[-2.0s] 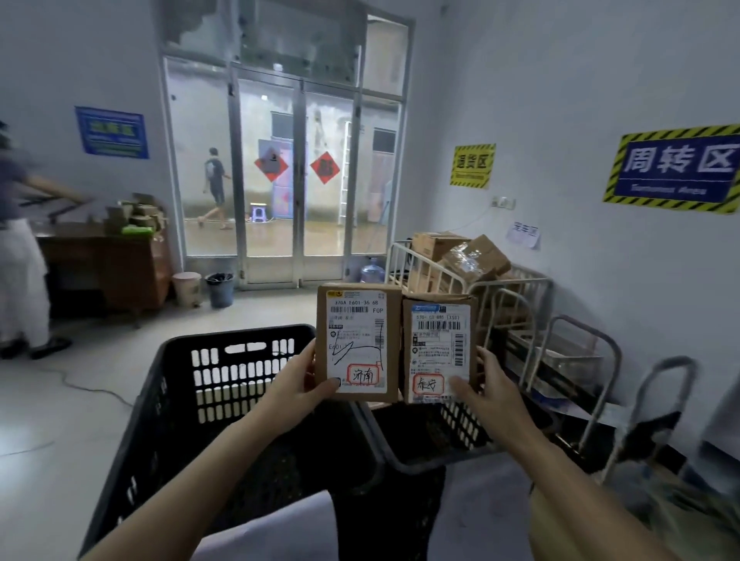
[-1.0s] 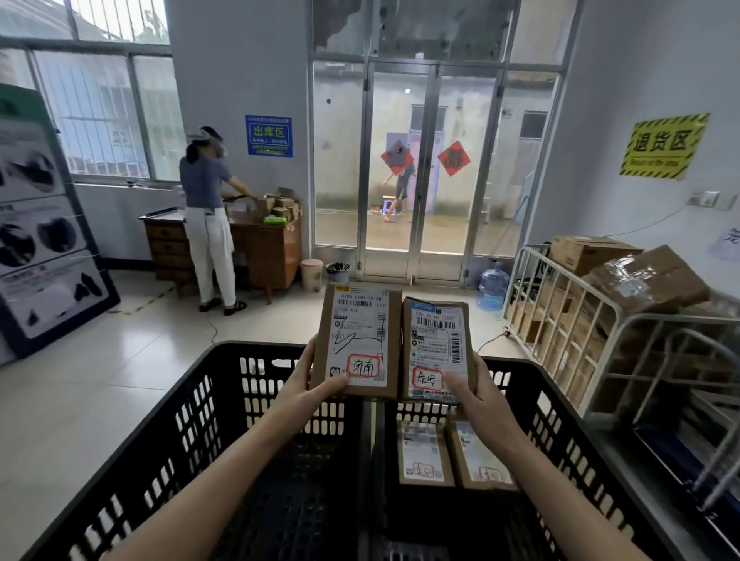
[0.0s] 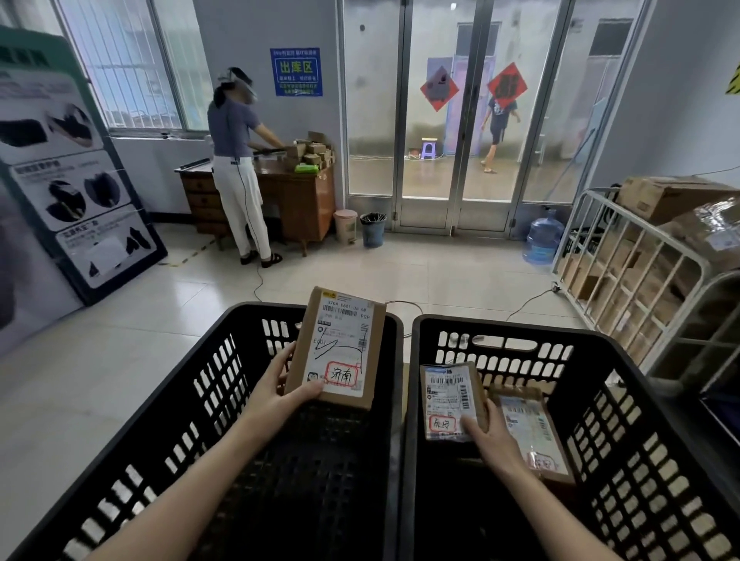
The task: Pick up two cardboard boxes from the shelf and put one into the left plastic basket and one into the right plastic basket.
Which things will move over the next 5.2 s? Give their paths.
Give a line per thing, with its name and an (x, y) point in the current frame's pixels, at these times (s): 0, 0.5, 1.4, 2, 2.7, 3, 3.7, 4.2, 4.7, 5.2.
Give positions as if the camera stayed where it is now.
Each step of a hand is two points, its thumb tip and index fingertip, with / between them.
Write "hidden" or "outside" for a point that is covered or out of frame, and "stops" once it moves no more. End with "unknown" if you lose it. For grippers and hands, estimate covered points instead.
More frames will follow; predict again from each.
flat cardboard box with scribbled label: (336, 348) (337, 350) (343, 348) (316, 353) (322, 396) (350, 410) (349, 407) (347, 406) stops
left hand: (325, 385)/(305, 339) (327, 385)/(305, 346) (333, 385)/(311, 345) (302, 394)/(282, 351) (310, 419)/(292, 397) (335, 432)/(321, 418) (335, 437)/(342, 395) (337, 438)/(343, 398) (340, 423)/(327, 358) (372, 427)/(353, 348)
right hand: (460, 417)/(478, 395) (453, 420)/(470, 389) (462, 425)/(459, 384) (390, 370)/(398, 329) (355, 399)/(362, 357) (367, 391)/(371, 351) (378, 387)/(380, 351) (384, 390)/(387, 353) (396, 397)/(400, 356) (429, 428)/(438, 376)

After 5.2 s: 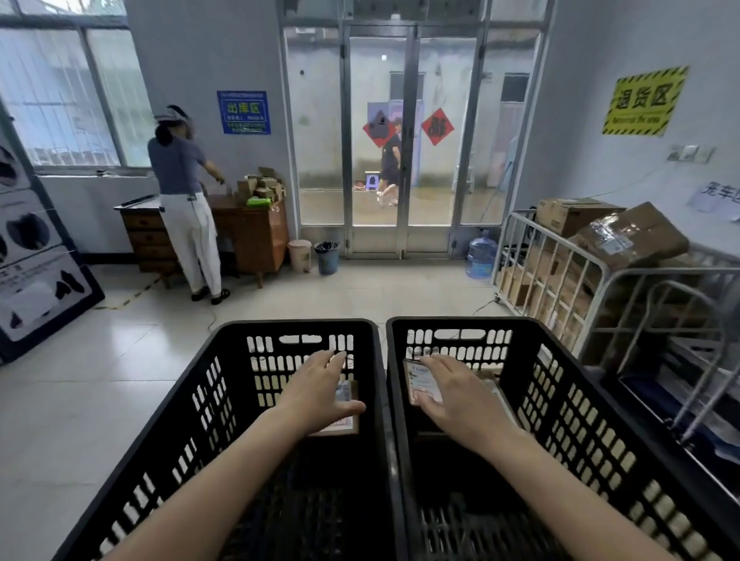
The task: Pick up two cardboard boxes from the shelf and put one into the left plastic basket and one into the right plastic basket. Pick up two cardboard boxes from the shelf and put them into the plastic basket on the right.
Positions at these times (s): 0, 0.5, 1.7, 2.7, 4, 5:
left hand: (369, 399)/(345, 341) (435, 475)/(428, 380) unknown
right hand: (415, 387)/(416, 350) (485, 490)/(504, 431) unknown

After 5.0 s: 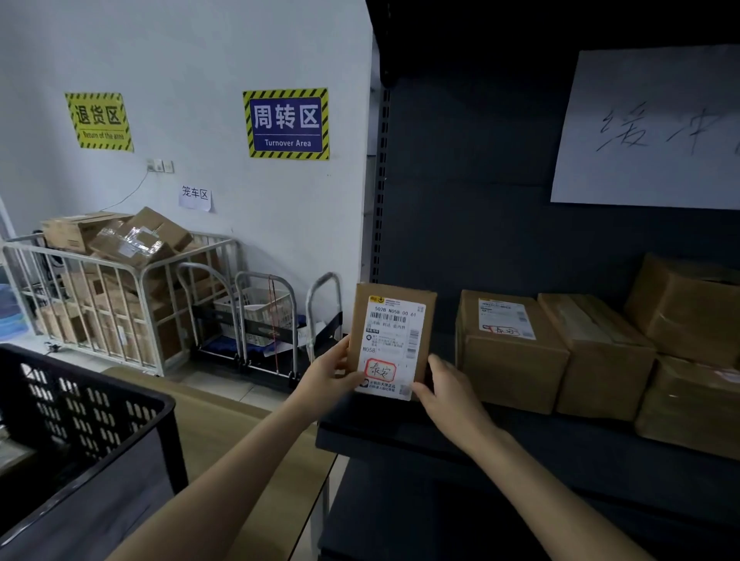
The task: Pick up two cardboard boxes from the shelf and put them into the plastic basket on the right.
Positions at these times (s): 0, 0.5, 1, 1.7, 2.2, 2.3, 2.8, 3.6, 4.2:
large cardboard box with yellow-marked label: (510, 349) (510, 349) (510, 349) (511, 350) (522, 334) (522, 332) (511, 354) (490, 341) (476, 335)
left hand: (363, 375)/(371, 340) (361, 376)/(359, 342) (401, 396)/(378, 356) (480, 322)/(455, 325) (490, 351)/(476, 327) (489, 369)/(478, 334) (461, 421)/(455, 367) (359, 386)/(340, 354) (361, 391)/(361, 344)
right hand: (409, 378)/(409, 363) (408, 387)/(408, 356) (458, 395)/(467, 349) (580, 390)/(588, 355) (554, 385)/(559, 353) (555, 394)/(557, 363) (543, 435)/(547, 402) (508, 394)/(515, 386) (497, 407)/(501, 368)

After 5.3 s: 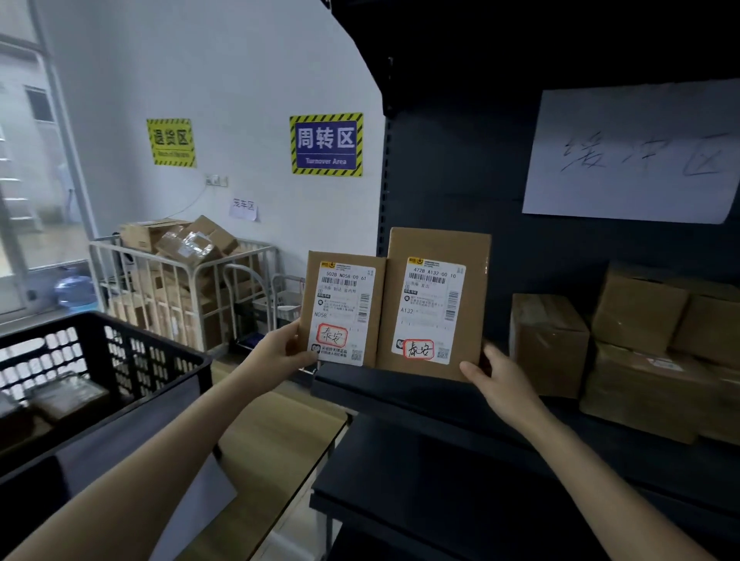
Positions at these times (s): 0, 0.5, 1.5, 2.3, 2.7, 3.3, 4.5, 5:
small cardboard box with yellow-marked label: (343, 309) (228, 313) outside (23, 394) (34, 424) (51, 454) (52, 470) (53, 476)
large cardboard box with yellow-marked label: (434, 303) (325, 297) (68, 305) (103, 357) (109, 384) (123, 407) (122, 420) (124, 426)
left hand: (316, 355)/(326, 332) (210, 367)/(218, 342) outside (15, 438)/outside (35, 455)/outside (47, 479)/outside (53, 497)/(18, 467) (45, 492)/(21, 471)
right hand: (458, 361)/(459, 335) (366, 351)/(362, 324) (120, 334)/(135, 321) (138, 379)/(138, 362) (147, 402)/(144, 395) (156, 418)/(158, 411) (135, 435)/(111, 410) (137, 437)/(113, 416)

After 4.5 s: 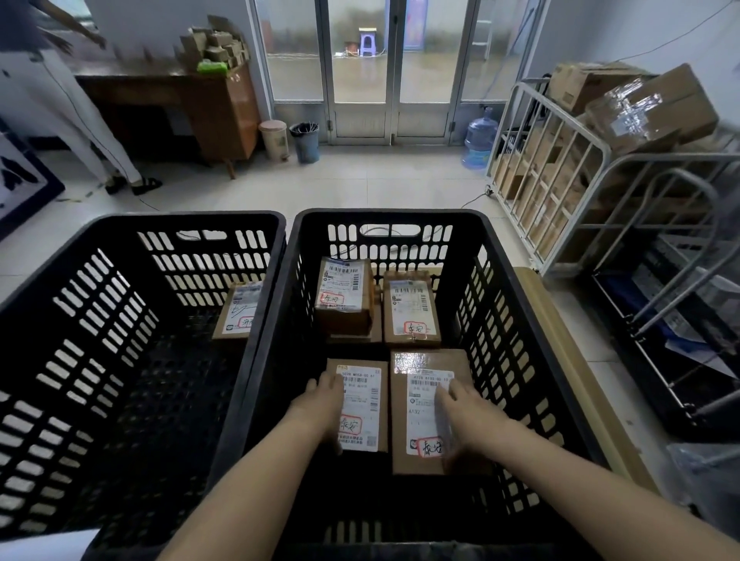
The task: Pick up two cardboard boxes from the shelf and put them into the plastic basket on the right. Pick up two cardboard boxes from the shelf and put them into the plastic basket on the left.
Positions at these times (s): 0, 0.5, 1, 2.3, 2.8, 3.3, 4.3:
small cardboard box with yellow-marked label: (357, 406) (358, 406) (357, 405) outside outside hidden hidden
large cardboard box with yellow-marked label: (434, 411) (433, 412) (435, 413) outside outside hidden hidden
left hand: (341, 450)/(342, 375) (342, 431)/(343, 377) (341, 435)/(346, 374) outside/(482, 496) unknown
right hand: (435, 449)/(433, 376) (436, 443)/(432, 379) (433, 460)/(428, 385) outside unknown

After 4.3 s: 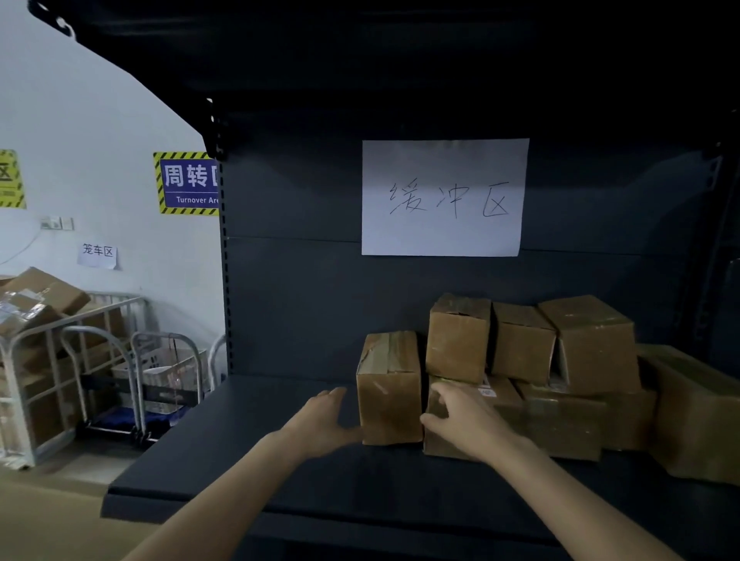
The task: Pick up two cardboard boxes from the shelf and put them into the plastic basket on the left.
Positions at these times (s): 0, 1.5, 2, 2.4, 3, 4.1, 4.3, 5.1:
taped oblong cardboard box: (388, 386) (326, 389) (350, 388) (339, 388) (320, 396) (305, 388) stops
left hand: (373, 429)/(345, 381) (295, 386)/(311, 415) (334, 390)/(334, 414) (326, 385)/(312, 396) (299, 402)/(291, 395) (272, 451)/(263, 416) (268, 452)/(254, 428) (403, 429)/(391, 396)
right hand: (418, 410)/(426, 380) (340, 386)/(351, 355) (366, 405)/(393, 357) (358, 414)/(378, 389) (329, 432)/(351, 400) (332, 452)/(346, 414) (348, 456)/(357, 410) (467, 435)/(472, 380)

